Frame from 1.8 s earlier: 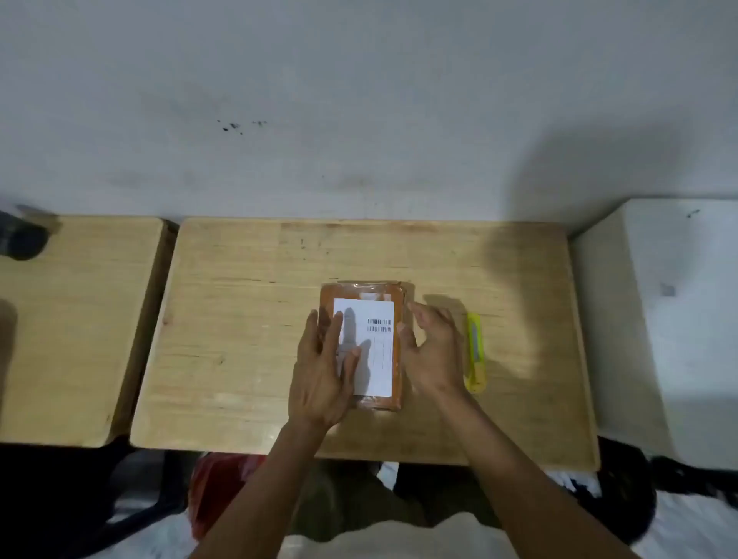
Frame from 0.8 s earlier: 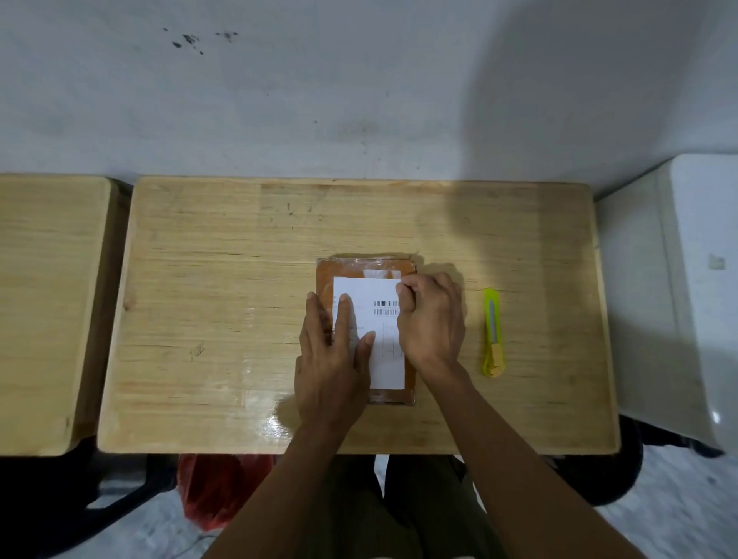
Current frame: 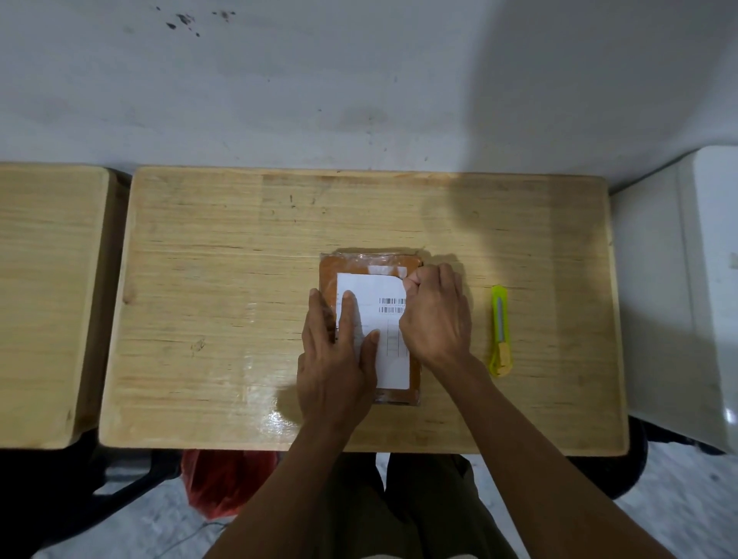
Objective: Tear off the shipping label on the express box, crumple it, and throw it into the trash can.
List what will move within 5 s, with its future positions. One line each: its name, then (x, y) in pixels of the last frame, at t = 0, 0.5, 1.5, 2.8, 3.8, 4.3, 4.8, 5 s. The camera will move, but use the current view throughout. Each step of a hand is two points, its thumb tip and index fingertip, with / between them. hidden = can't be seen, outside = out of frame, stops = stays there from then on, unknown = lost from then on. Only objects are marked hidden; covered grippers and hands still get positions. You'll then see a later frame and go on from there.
white shipping label: (374, 330) (375, 329) (376, 334) (376, 342) (379, 340) (411, 347) (505, 421) (541, 472)
left hand: (375, 336)/(343, 294) (375, 337)/(344, 295) (376, 338)/(343, 298) (377, 343)/(340, 299) (376, 347)/(323, 301) (371, 379)/(344, 325) (457, 402)/(436, 357) (503, 457)/(490, 427)
right hand: (412, 290)/(413, 287) (413, 278)/(413, 283) (405, 299)/(409, 306) (396, 309)/(393, 314) (390, 314)/(385, 308) (446, 328)/(439, 342) (568, 371)/(550, 380) (598, 416)/(584, 409)

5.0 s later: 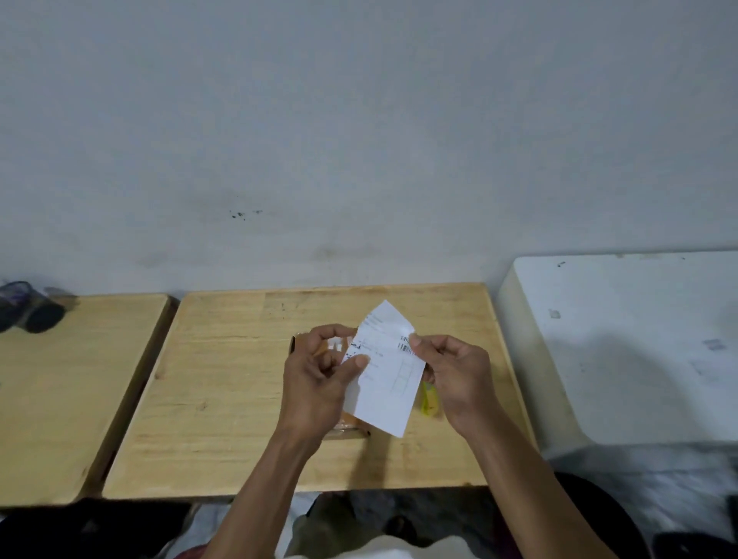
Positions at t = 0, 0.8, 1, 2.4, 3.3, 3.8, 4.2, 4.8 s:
white shipping label: (385, 368) (386, 372) (387, 378) (395, 352) (397, 355) (410, 348) (474, 345) outside
torn piece of white label: hidden hidden hidden hidden hidden hidden (356, 337) (499, 475)
left hand: (364, 358)/(354, 339) (370, 364)/(370, 363) (370, 365)/(363, 365) (380, 330)/(390, 334) (383, 333)/(388, 339) (387, 329)/(394, 334) (343, 313)/(344, 316) (497, 442)/(488, 459)
right hand: (411, 341)/(412, 346) (399, 361)/(400, 362) (406, 359)/(400, 363) (406, 331)/(409, 330) (400, 322)/(395, 334) (412, 327)/(404, 327) (491, 324)/(484, 327) outside

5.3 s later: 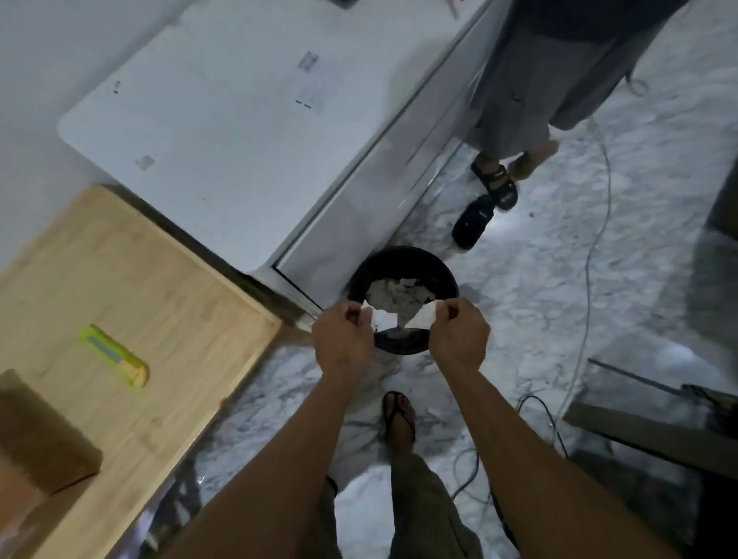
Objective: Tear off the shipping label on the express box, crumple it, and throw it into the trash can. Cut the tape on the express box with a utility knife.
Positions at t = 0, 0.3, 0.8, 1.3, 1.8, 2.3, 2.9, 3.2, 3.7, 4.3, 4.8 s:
white shipping label: (424, 316) (420, 290) hidden hidden hidden hidden hidden hidden hidden hidden hidden
torn piece of white label: (382, 318) (405, 302) hidden hidden hidden hidden hidden hidden hidden hidden hidden
yellow-green utility knife: (114, 355) (114, 355) (114, 355) (114, 355) (114, 355) (114, 355) (105, 348) (107, 358) outside outside outside
left hand: (369, 307)/(366, 314) (399, 281)/(380, 272) (391, 279)/(367, 269) (336, 359)/(323, 352) outside outside outside outside outside outside outside
right hand: (448, 300)/(443, 309) (435, 281)/(445, 275) (426, 273)/(440, 272) (380, 314)/(387, 305) (158, 504)/(168, 477) (58, 455)/(72, 437) (96, 361)/(100, 338) (98, 368)/(106, 356) outside outside outside

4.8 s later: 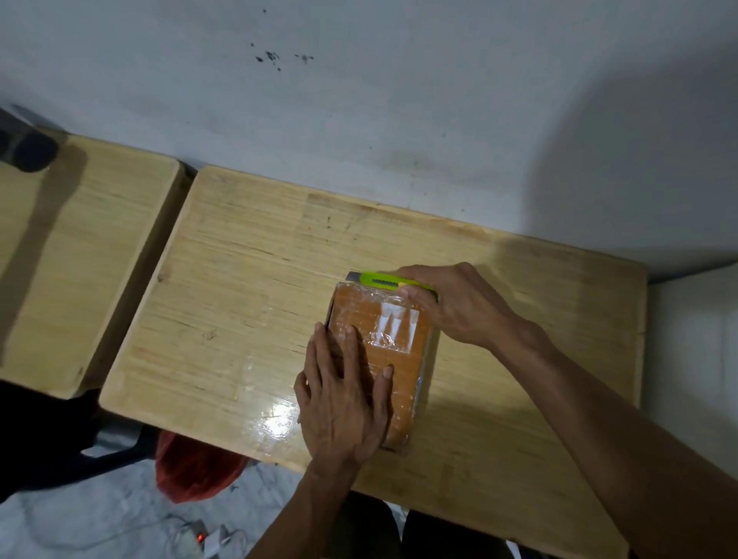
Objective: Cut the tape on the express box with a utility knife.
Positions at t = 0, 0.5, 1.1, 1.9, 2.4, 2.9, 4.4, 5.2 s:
brown taped cardboard box: (378, 363) (378, 363) (378, 363) (378, 363) (378, 363) (378, 363) (400, 380) (402, 381)
yellow-green utility knife: (395, 284) (387, 283) (399, 289) (432, 299) (484, 319) (464, 369) (495, 341) (489, 402)
left hand: (383, 371)/(346, 330) (384, 372)/(346, 331) (383, 369)/(346, 331) (385, 371)/(344, 335) (384, 371)/(346, 334) (388, 360)/(352, 310) (389, 387)/(350, 335) (413, 373)/(403, 321)
right hand: (402, 283)/(388, 272) (392, 285)/(382, 275) (404, 296)/(395, 280) (436, 309)/(429, 293) (491, 329)/(481, 310) (462, 386)/(454, 382) (500, 364)/(495, 374) (488, 426)/(498, 396)

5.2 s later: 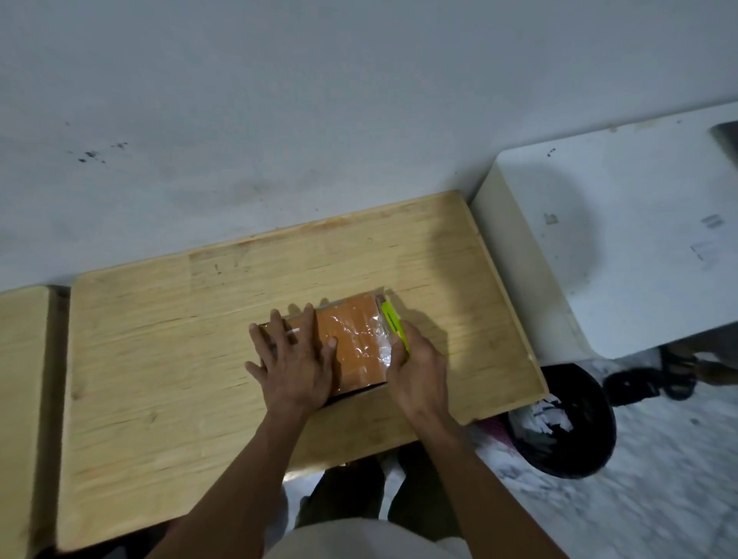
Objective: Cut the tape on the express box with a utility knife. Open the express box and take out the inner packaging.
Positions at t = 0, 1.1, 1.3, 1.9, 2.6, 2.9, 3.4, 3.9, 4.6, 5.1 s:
brown taped cardboard box: (329, 350) (329, 350) (329, 350) (329, 350) (329, 350) (329, 350) (329, 350) (329, 350) (330, 357) (323, 334)
yellow-green utility knife: (395, 326) (392, 324) (390, 328) (397, 353) (426, 398) (433, 346) (456, 330) (450, 312) stops
left hand: (334, 338)/(308, 305) (336, 336)/(309, 305) (335, 337)/(309, 306) (333, 337)/(307, 306) (333, 339)/(308, 307) (334, 343)/(308, 308) (333, 342)/(309, 305) (331, 346)/(307, 307) (292, 367)/(255, 345) (246, 295)/(231, 291)
right hand: (397, 338)/(395, 316) (396, 334)/(399, 308) (394, 340)/(399, 313) (401, 370)/(403, 343) (426, 403)/(422, 399) (439, 353)/(435, 379) (460, 347)/(452, 332) (457, 320)/(462, 326) (387, 349)/(384, 334) (380, 254)/(362, 280)

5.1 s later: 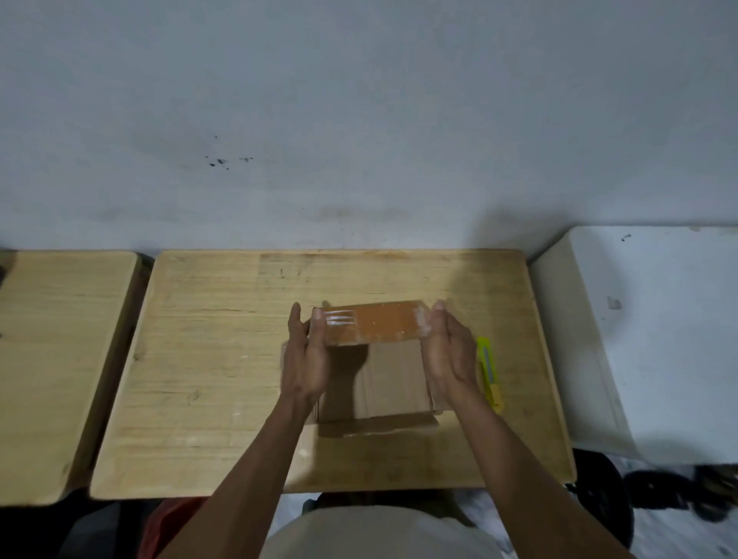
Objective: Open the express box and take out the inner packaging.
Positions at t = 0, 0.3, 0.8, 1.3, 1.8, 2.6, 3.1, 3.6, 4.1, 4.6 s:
brown taped cardboard box: (372, 362) (375, 336) (371, 342) (365, 376) (363, 380) (360, 376) (361, 368) (360, 364) stops
left hand: (316, 310)/(298, 300) (316, 278)/(299, 278) (364, 373)/(349, 339) (350, 419)/(334, 377) (335, 418)/(311, 379) (291, 390)/(261, 379) (323, 381)/(313, 358) (327, 384)/(317, 357) (331, 379)/(303, 330) (330, 369)/(321, 329)
right hand: (445, 302)/(420, 320) (436, 250)/(413, 270) (409, 361)/(415, 347) (395, 421)/(408, 389) (402, 422)/(423, 387) (450, 389)/(463, 377) (411, 384)/(411, 367) (398, 381)/(407, 363) (395, 350)/(420, 325) (397, 349)/(423, 321)

